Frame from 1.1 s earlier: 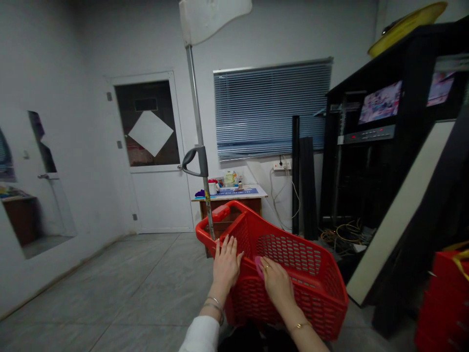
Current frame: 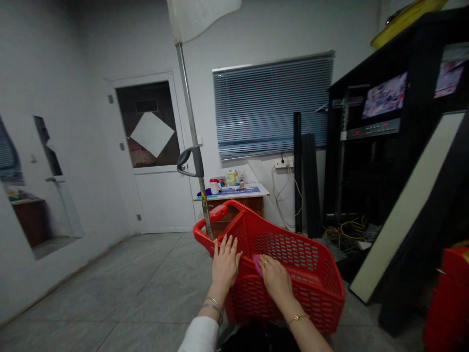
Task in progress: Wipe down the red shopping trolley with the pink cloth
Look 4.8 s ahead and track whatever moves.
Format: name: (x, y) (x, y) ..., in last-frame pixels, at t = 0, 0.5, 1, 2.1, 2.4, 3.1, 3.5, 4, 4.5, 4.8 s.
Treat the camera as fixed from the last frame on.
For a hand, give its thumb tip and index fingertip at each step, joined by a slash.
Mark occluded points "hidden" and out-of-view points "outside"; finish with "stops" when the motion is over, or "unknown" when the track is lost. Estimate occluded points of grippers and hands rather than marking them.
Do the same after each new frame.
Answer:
pink cloth: (257, 264) (252, 262) (247, 258) (247, 259) (287, 270) (254, 260) (290, 272) (295, 275) (277, 270) (253, 260)
right hand: (262, 262)/(259, 258) (257, 260)/(253, 255) (250, 260)/(247, 252) (250, 258)/(248, 252) (289, 266)/(287, 263) (258, 260)/(257, 256) (292, 267)/(289, 266) (300, 268)/(295, 269) (283, 268)/(277, 265) (256, 261)/(255, 257)

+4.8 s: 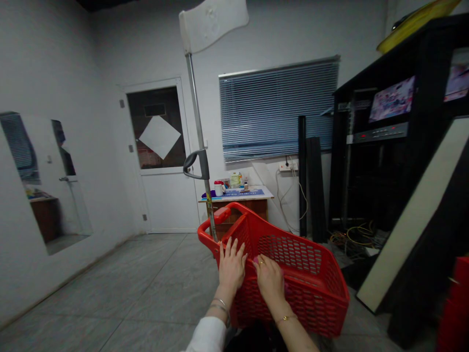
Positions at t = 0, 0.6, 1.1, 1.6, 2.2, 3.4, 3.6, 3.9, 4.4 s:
pink cloth: (256, 262) (255, 261) (251, 260) (260, 264) (255, 262) (267, 270) (293, 278) (268, 270) (257, 267)
right hand: (260, 262)/(258, 258) (258, 262)/(256, 257) (255, 262)/(253, 256) (266, 263)/(263, 261) (257, 263)/(255, 258) (274, 269)/(268, 265) (295, 272)/(291, 272) (266, 266)/(262, 263) (260, 264)/(257, 261)

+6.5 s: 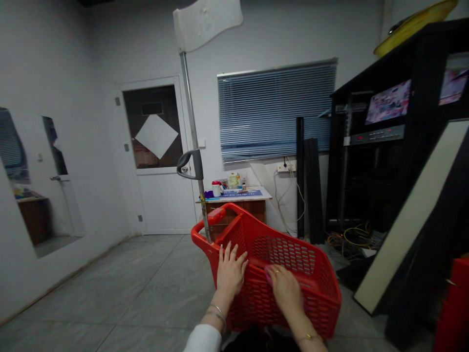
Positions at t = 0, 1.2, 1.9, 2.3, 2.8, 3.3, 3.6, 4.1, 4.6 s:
pink cloth: (268, 273) (257, 268) (256, 269) (281, 277) (294, 279) (287, 277) (252, 265) (249, 264) (260, 267)
right hand: (273, 270)/(270, 268) (262, 269)/(260, 264) (261, 269)/(257, 264) (283, 272)/(279, 271) (295, 273)/(291, 272) (290, 278)/(286, 270) (259, 269)/(255, 261) (256, 267)/(253, 260) (268, 271)/(265, 263)

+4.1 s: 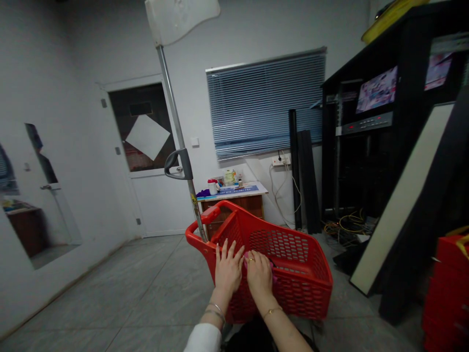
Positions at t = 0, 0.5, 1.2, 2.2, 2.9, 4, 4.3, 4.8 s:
red shopping trolley: (259, 262) (257, 260) (253, 259) (253, 258) (257, 256) (249, 246) stops
pink cloth: (247, 259) (257, 261) (251, 259) (259, 258) (288, 271) (260, 277) (255, 275) (249, 279)
left hand: (242, 258)/(244, 247) (243, 258)/(245, 244) (241, 257)/(243, 245) (243, 258)/(245, 247) (240, 249)/(238, 240) (253, 282)/(248, 268) (246, 279)/(243, 265) (242, 281)/(241, 268)
right hand: (254, 261)/(250, 255) (266, 264)/(262, 257) (258, 261)/(254, 254) (266, 259)/(264, 256) (293, 271)/(287, 266) (262, 266)/(262, 270) (254, 278)/(257, 275) (253, 281)/(250, 276)

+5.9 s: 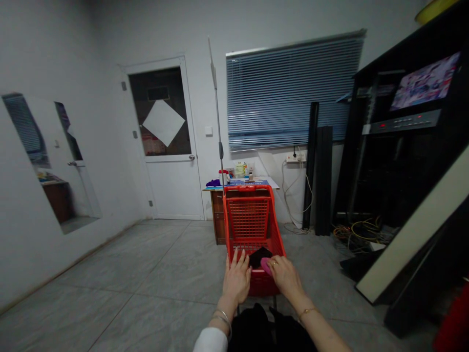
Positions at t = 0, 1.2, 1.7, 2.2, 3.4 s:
red shopping trolley: (254, 240) (255, 240) (262, 240) (278, 247) (287, 261)
pink cloth: (266, 264) (270, 266) (253, 244) (265, 249) (281, 255)
left hand: (251, 269)/(251, 256) (252, 268)/(252, 256) (236, 257)/(235, 247) (240, 257)/(237, 250) (245, 258)/(246, 248)
right hand: (269, 264)/(265, 264) (273, 263)/(274, 269) (255, 246)/(255, 249) (268, 246)/(268, 248) (286, 254)/(283, 252)

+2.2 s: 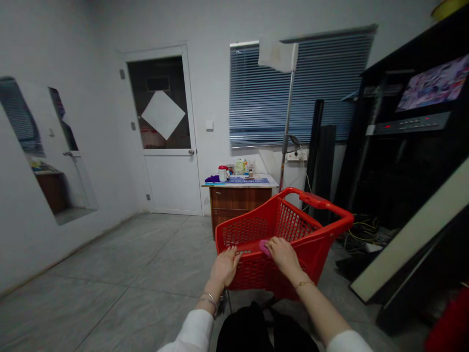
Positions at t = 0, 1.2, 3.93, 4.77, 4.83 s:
red shopping trolley: (278, 245) (287, 260) (284, 254) (284, 250) (284, 250)
pink cloth: (265, 247) (282, 254) (307, 245) (265, 253) (262, 254)
left hand: (239, 254)/(236, 247) (244, 256)/(245, 245) (251, 258)/(251, 246) stops
right hand: (268, 244)/(268, 246) (286, 253)/(283, 252) (311, 244)/(305, 243) unknown

